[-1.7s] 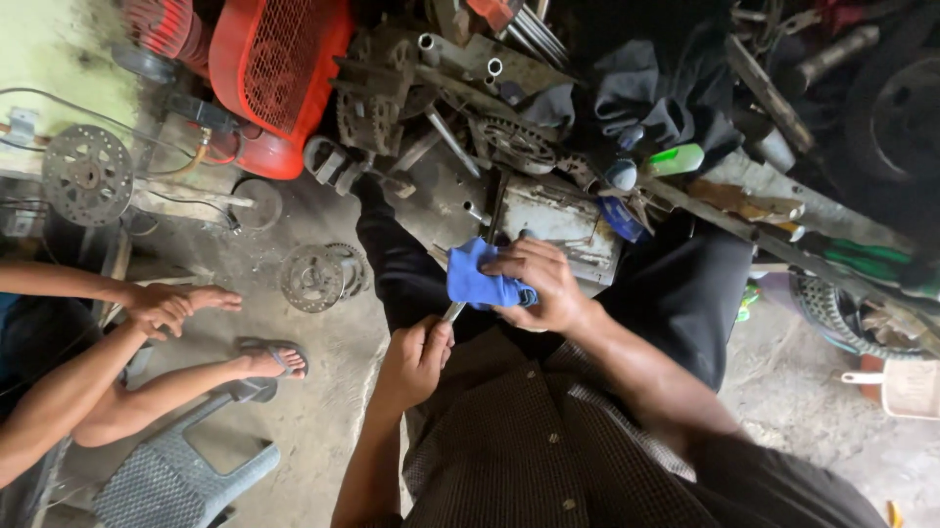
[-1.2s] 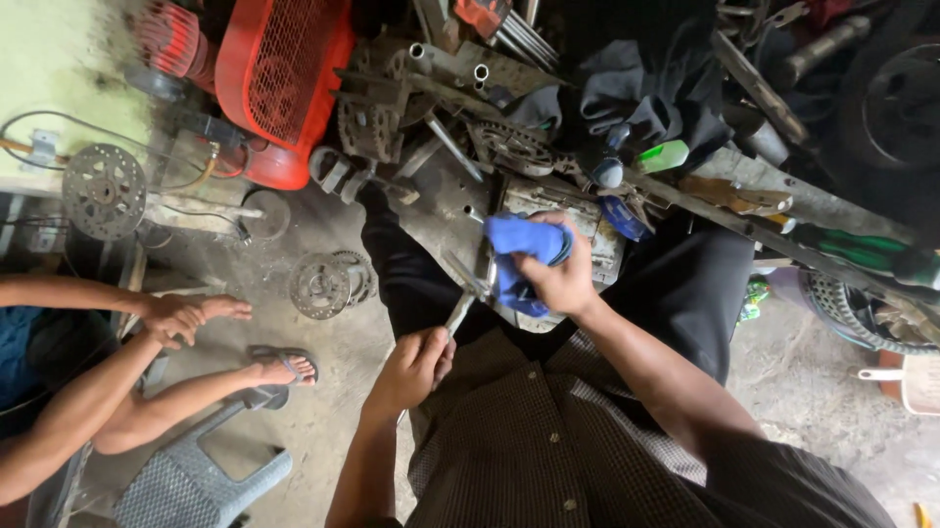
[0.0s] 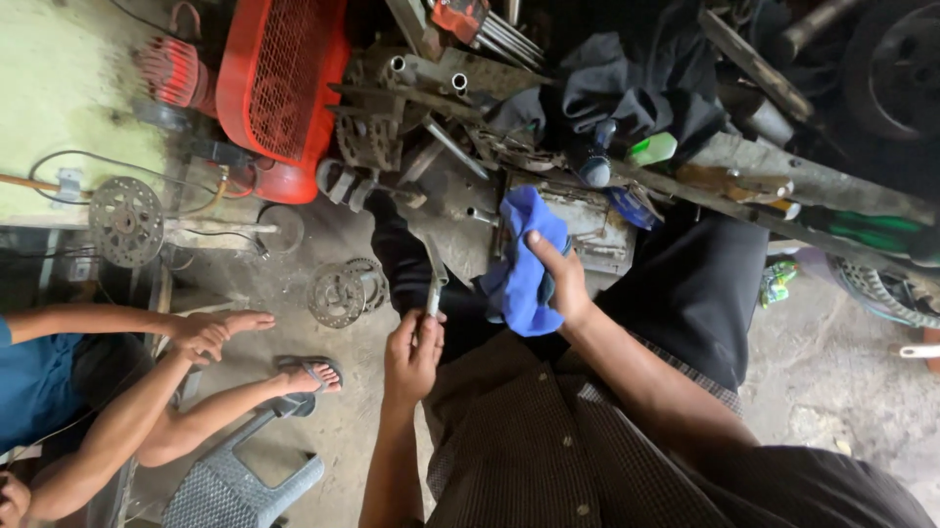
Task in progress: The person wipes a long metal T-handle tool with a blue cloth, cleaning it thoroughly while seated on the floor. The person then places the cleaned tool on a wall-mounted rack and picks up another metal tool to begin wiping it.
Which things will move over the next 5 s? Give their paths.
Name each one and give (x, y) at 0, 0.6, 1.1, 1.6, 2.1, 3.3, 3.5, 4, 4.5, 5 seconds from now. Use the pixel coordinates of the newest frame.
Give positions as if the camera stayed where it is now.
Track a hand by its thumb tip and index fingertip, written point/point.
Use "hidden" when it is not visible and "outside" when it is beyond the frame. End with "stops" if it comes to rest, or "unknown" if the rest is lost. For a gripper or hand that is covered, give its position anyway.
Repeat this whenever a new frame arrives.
blue cloth: (526, 267) (514, 256) (503, 328) (587, 305) (483, 300) (514, 275) (531, 269) (491, 255) (484, 296) (506, 269)
long metal T-handle tool: (432, 304) (477, 342) (463, 355) (431, 327) (468, 325) (455, 296) (431, 285) (449, 294) (452, 311) (463, 316)
left hand: (435, 319)/(444, 323) (464, 354)/(476, 370) (458, 356)/(467, 351) (423, 345)/(436, 357) (454, 325)/(472, 351) (457, 300)/(449, 303) (437, 296)/(432, 298) (449, 303)/(441, 297) (458, 310)/(452, 304) (461, 318)/(458, 316)
right hand: (533, 241)/(520, 232) (516, 249)/(526, 225) (506, 320)/(492, 284) (593, 313)/(593, 269) (463, 306)/(492, 258) (504, 258)/(508, 250) (521, 259)/(526, 246) (488, 271)/(495, 241) (479, 284)/(486, 277) (503, 255)/(504, 244)

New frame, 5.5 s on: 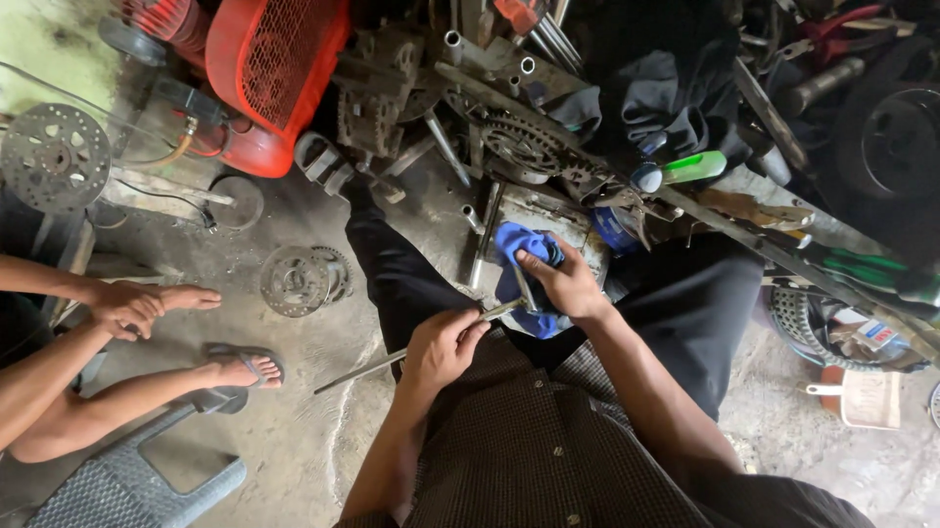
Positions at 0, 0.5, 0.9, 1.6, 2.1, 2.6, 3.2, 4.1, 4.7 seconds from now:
blue cloth: (527, 276) (523, 311) (526, 319) (592, 277) (520, 299) (519, 287) (519, 312) (515, 287) (507, 279)
long metal T-handle tool: (458, 329) (469, 310) (478, 331) (476, 319) (471, 315) (464, 324) (451, 321) (438, 300) (451, 308)
left hand: (484, 321)/(477, 313) (470, 315)/(468, 304) (491, 328)/(486, 329) (476, 332)/(482, 333) (471, 320)/(474, 322) (481, 325)/(479, 328) (469, 313)/(454, 319) (424, 310)/(424, 334) (458, 302)/(454, 304)
right hand: (520, 259)/(515, 256) (524, 279)/(511, 278) (534, 288)/(512, 280) (599, 262)/(567, 246) (506, 313)/(499, 273) (519, 301)/(505, 259) (505, 312)/(501, 282) (532, 287)/(533, 240) (524, 235)/(517, 236)

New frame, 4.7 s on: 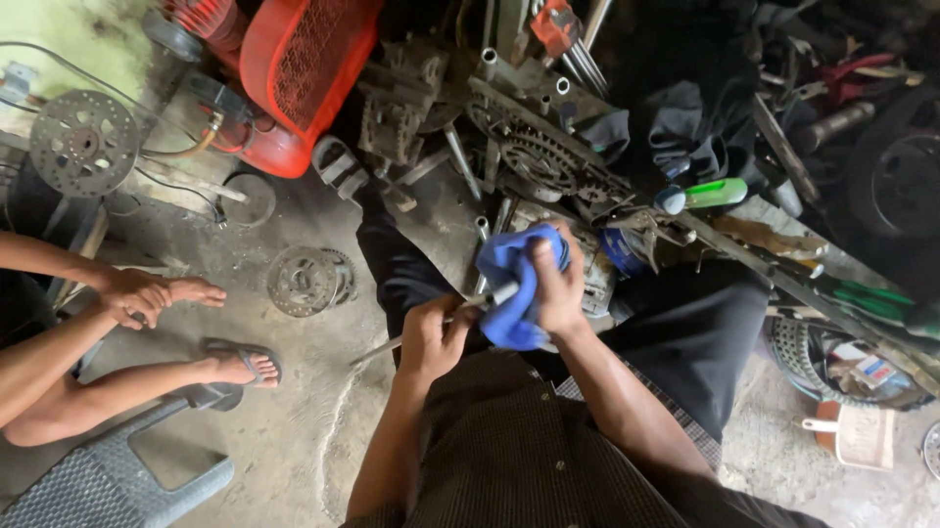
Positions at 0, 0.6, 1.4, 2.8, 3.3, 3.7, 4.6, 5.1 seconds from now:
blue cloth: (517, 285) (513, 255) (559, 215) (535, 216) (543, 242) (577, 276) (556, 227) (538, 206)
long metal T-handle tool: (458, 311) (450, 265) (522, 240) (509, 251) (507, 257) (516, 293) (500, 283) (490, 274)
left hand: (465, 305)/(461, 307) (457, 265)/(466, 273) (486, 266)/(496, 273) (472, 282)/(473, 304) (477, 287)/(477, 302) (476, 314)/(469, 337) (459, 313)/(470, 346) (464, 306)/(463, 303)
right hand: (536, 242)/(528, 243) (552, 234)/(527, 202) (575, 199)/(574, 174) (558, 204)/(548, 174) (551, 238)/(533, 157) (606, 270)/(558, 185) (584, 200)/(568, 159) (560, 179)/(567, 168)

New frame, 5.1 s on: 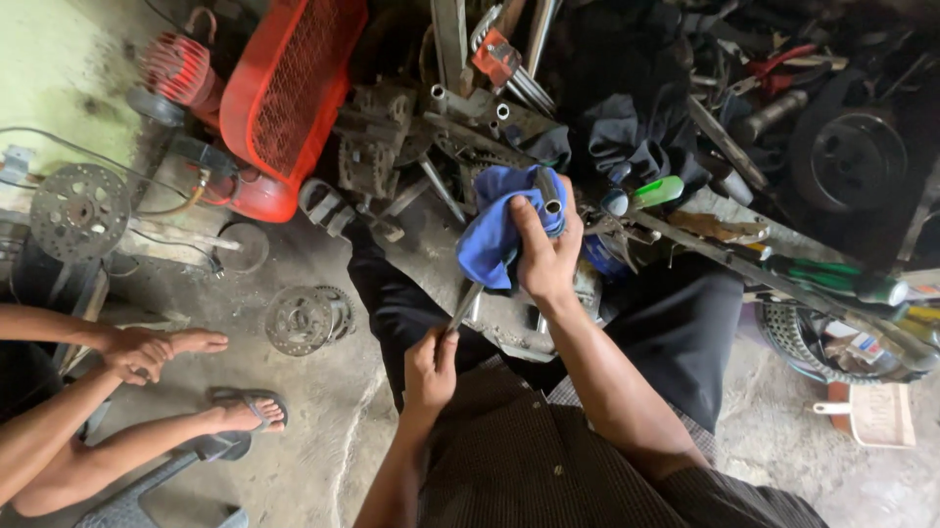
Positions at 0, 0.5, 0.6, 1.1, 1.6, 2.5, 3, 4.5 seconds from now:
blue cloth: (502, 227) (498, 266) (516, 254) (490, 274) (464, 245) (464, 275) (472, 285) (476, 348)
long metal T-handle tool: (470, 296) (468, 318) (476, 312) (467, 310) (451, 282) (469, 268) (433, 238) (299, 254)
left hand: (452, 330)/(452, 328) (456, 343)/(462, 348) (455, 344)/(465, 355) (450, 341)/(465, 354) (445, 324)/(444, 320) (456, 332)/(474, 351) (402, 287)/(403, 262) (357, 275)/(377, 294)
right hand: (518, 201)/(525, 189) (521, 240)/(505, 224) (539, 233)/(513, 216) (505, 247)/(484, 225) (473, 227)/(478, 206) (461, 269)/(440, 236) (451, 285)/(447, 271) (458, 344)/(456, 333)

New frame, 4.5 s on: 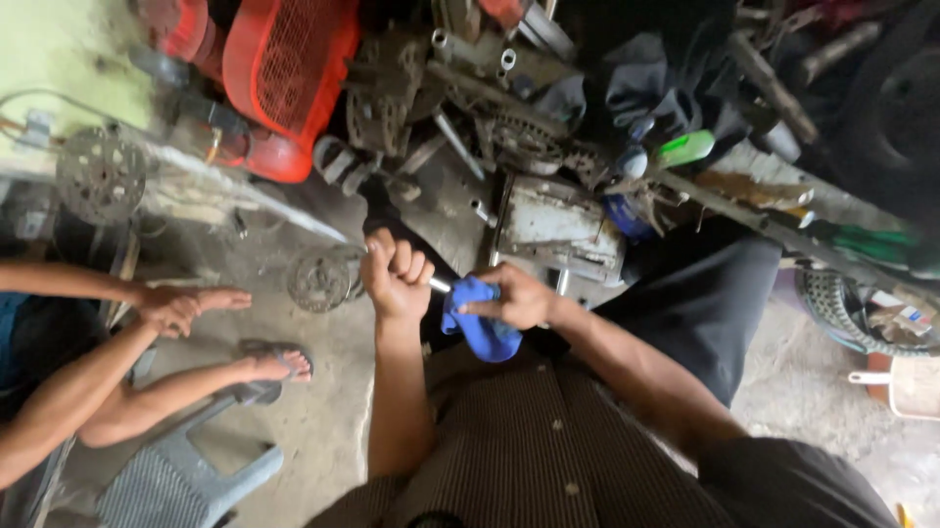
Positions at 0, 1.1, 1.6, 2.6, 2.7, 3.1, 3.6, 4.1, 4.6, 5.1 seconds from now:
blue cloth: (482, 317) (475, 295) (509, 328) (492, 304) (523, 305) (506, 282) (513, 327) (512, 309) (504, 341) (509, 297)
long metal T-handle tool: (301, 220) (282, 208) (274, 195) (295, 232) (252, 249) (308, 239) (361, 206) (365, 196) (412, 165) (371, 167)
left hand: (359, 242)/(381, 261) (342, 240)/(387, 247) (343, 248)/(403, 269) (375, 253)/(372, 240) (341, 255)/(343, 244) (393, 250)/(394, 240) (401, 237)/(412, 226) (422, 252)/(429, 237) (435, 257)/(462, 246) (434, 253)/(450, 240)
right hand: (463, 312)/(462, 301) (464, 301)/(467, 269) (504, 311)/(478, 285) (497, 311)/(495, 286) (522, 309)/(520, 284) (520, 265)/(516, 241) (512, 351)/(513, 309) (513, 314)/(507, 272) (497, 358)/(483, 315) (501, 307)/(500, 260)

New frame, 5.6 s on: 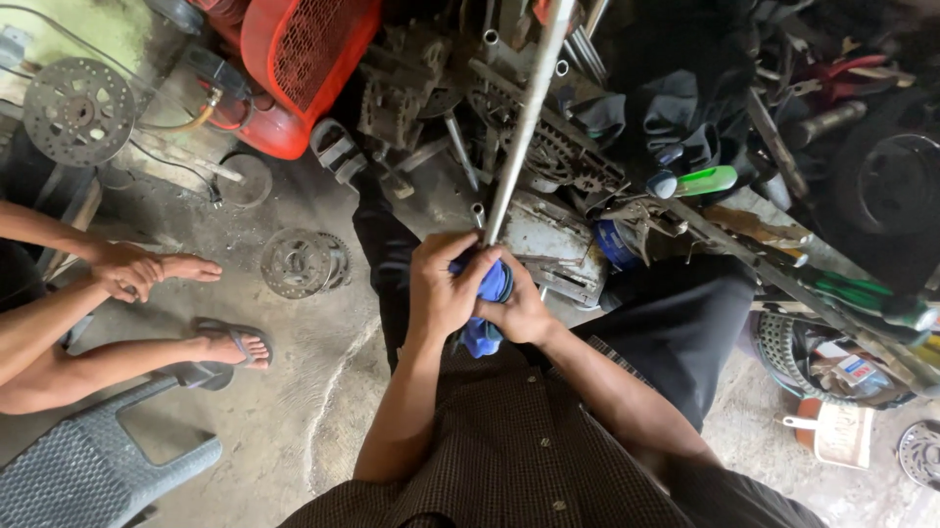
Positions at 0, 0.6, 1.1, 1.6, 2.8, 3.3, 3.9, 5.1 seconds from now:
blue cloth: (483, 296) (482, 246) (486, 252) (565, 168) (595, 185) (545, 174) (519, 195) (490, 204)
long metal T-handle tool: (524, 129) (562, 141) (525, 135) (589, 132) (522, 266) (490, 257) (475, 268) (453, 286)
left hand: (493, 251)/(486, 239) (447, 309)/(450, 306) (473, 318)/(480, 325) (462, 332)/(468, 326) (455, 348)/(444, 357) (464, 333)/(443, 353) (469, 369)/(443, 371) (410, 348)/(410, 372)
right hand: (467, 310)/(470, 261) (479, 263)/(492, 215) (454, 275)/(477, 201) (521, 185)/(556, 125) (613, 171)/(587, 162) (538, 164)/(552, 112) (519, 196)/(521, 151) (480, 207)/(487, 170)

